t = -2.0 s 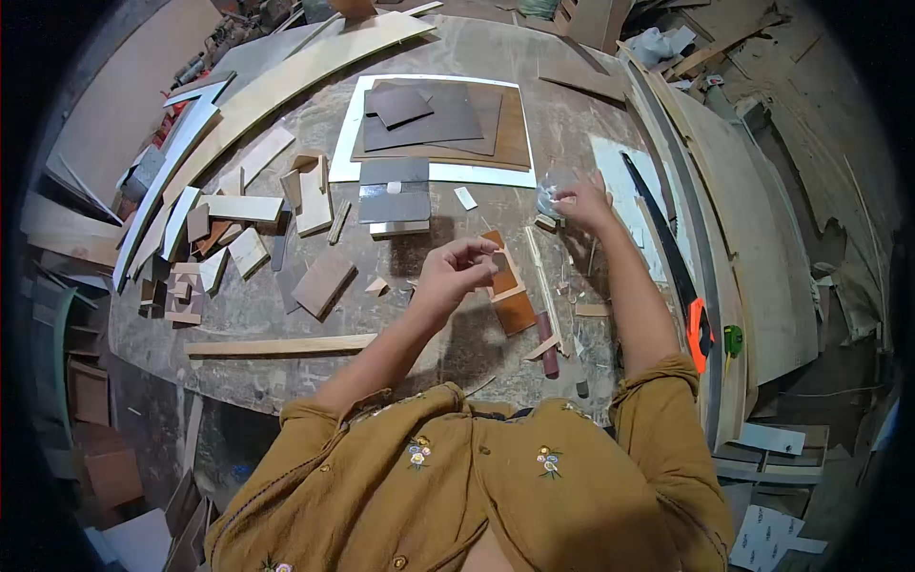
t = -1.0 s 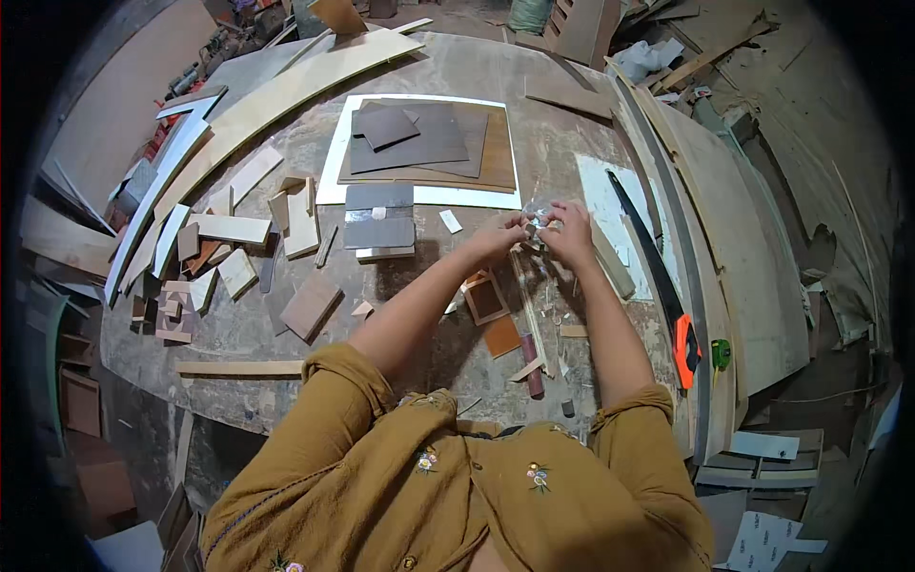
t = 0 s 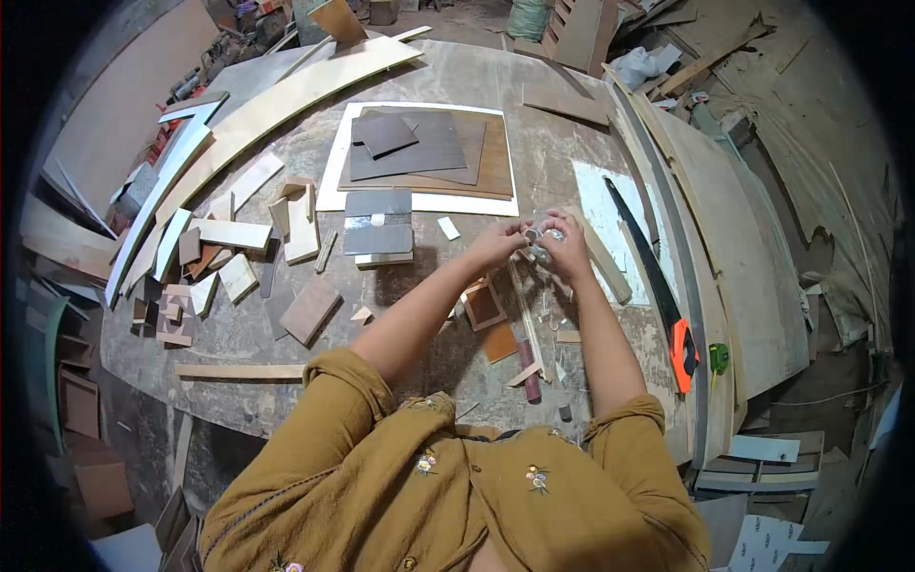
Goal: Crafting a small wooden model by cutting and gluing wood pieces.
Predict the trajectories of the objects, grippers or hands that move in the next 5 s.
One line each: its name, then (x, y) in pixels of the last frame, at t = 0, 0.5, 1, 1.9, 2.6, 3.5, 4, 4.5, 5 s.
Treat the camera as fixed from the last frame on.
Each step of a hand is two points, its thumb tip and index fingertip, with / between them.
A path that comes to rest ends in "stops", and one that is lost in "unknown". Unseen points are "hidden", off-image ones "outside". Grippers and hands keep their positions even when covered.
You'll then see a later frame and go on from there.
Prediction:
small dark veneer piece: (530, 235) (534, 224) (539, 226) (509, 257) (490, 309) (483, 314) stops
left hand: (530, 241)/(534, 226) (532, 230)/(529, 227) (534, 234)/(528, 230) (503, 264)/(494, 247) (456, 322)/(467, 304) (455, 336)/(471, 316) (457, 341)/(471, 316) unknown
right hand: (539, 240)/(542, 231) (548, 236)/(541, 223) (539, 233)/(538, 226) (515, 267)/(514, 262) (497, 309)/(502, 309) (490, 315)/(499, 315) (487, 315)/(501, 315) (487, 314)/(490, 306) (485, 320)/(487, 306)

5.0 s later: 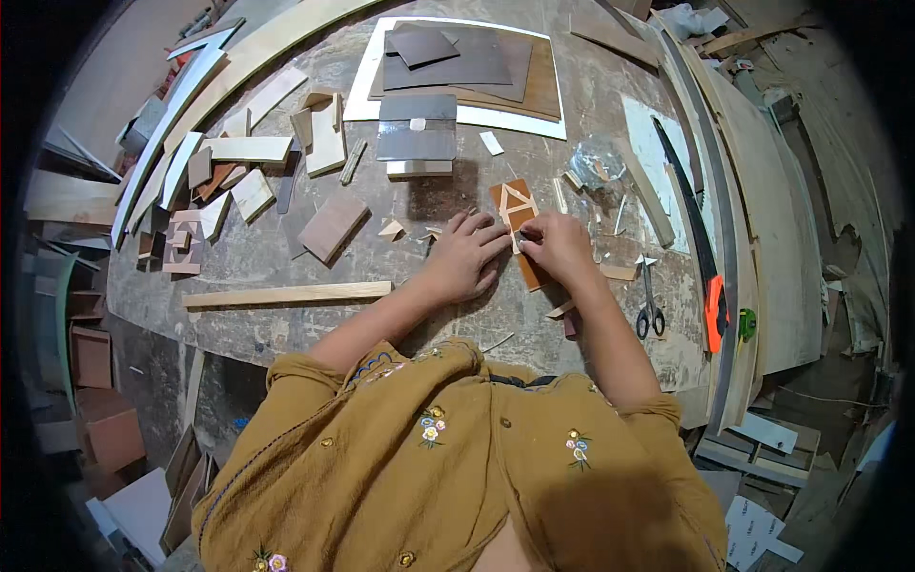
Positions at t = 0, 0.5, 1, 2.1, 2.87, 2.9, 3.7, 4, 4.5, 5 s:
left hand: (491, 267)/(510, 239) (490, 268)/(511, 238) (492, 267)/(512, 237) (494, 262)/(510, 234) (507, 233)/(513, 223) (510, 232)/(514, 223) (516, 249)/(515, 240) (514, 256)/(513, 248) (516, 260)/(514, 263) (506, 250)/(510, 257)
right hand: (523, 244)/(526, 230) (528, 243)/(528, 227) (530, 240)/(526, 228) (522, 234)/(536, 220) (540, 245)/(546, 224) (540, 245)/(547, 223) (529, 250)/(534, 237) (530, 253)/(534, 248) (543, 257)/(541, 254) (550, 256)/(545, 216)

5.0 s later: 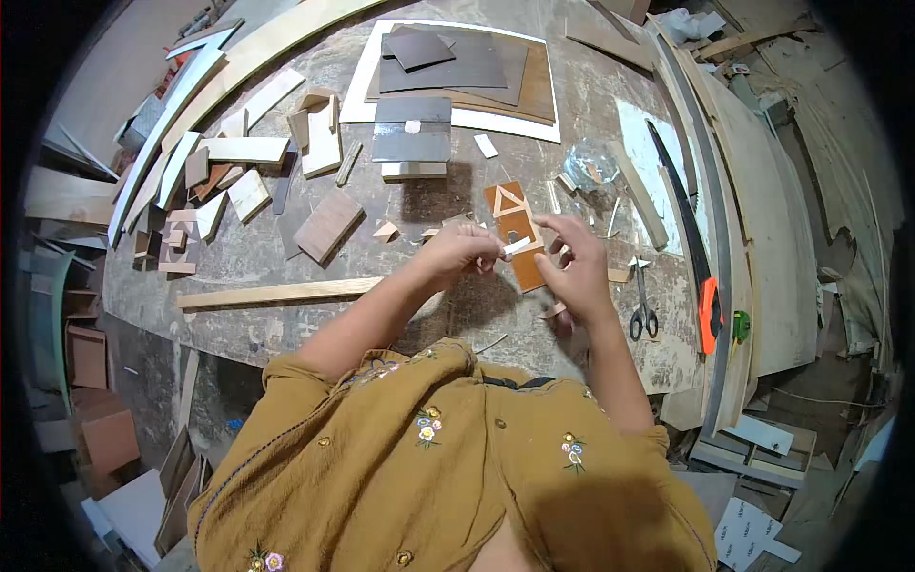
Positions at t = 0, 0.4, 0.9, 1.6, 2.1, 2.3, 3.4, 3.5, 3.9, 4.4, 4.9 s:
left hand: (500, 251)/(504, 259) (501, 251)/(506, 262) (494, 237)/(497, 235) (492, 231)/(483, 224) (484, 249)/(496, 224) (485, 251)/(497, 224) (485, 260)/(506, 228) stops
right hand: (544, 258)/(539, 218) (533, 253)/(527, 229) (521, 252)/(538, 215) (511, 247)/(527, 216) (507, 244)/(523, 215) (509, 244)/(524, 215) (518, 251)/(532, 212) (520, 251)/(534, 215) (531, 245)/(541, 208) (522, 244)/(541, 208) (518, 246)/(536, 203)

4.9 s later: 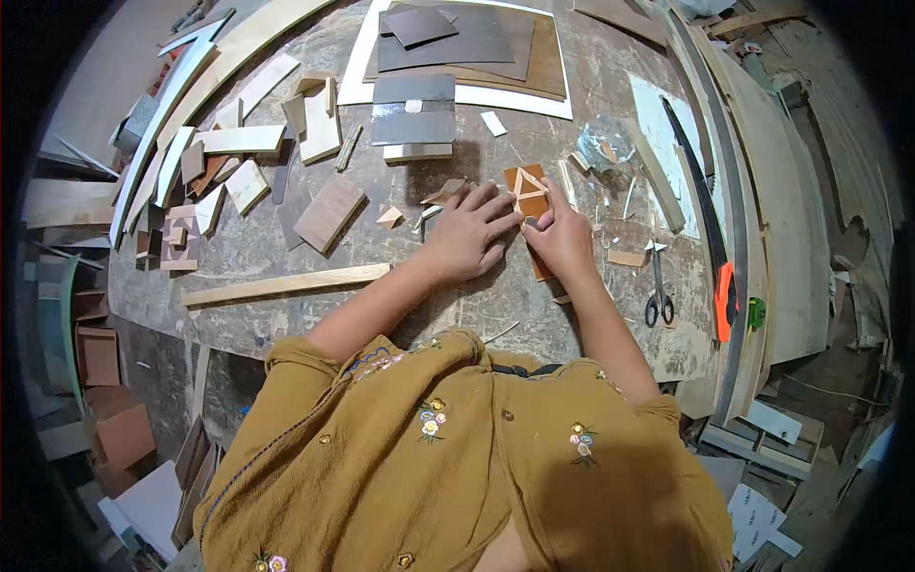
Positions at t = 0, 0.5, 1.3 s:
right hand: (528, 229)/(547, 183) (539, 222)/(543, 189) (534, 216)/(549, 206)

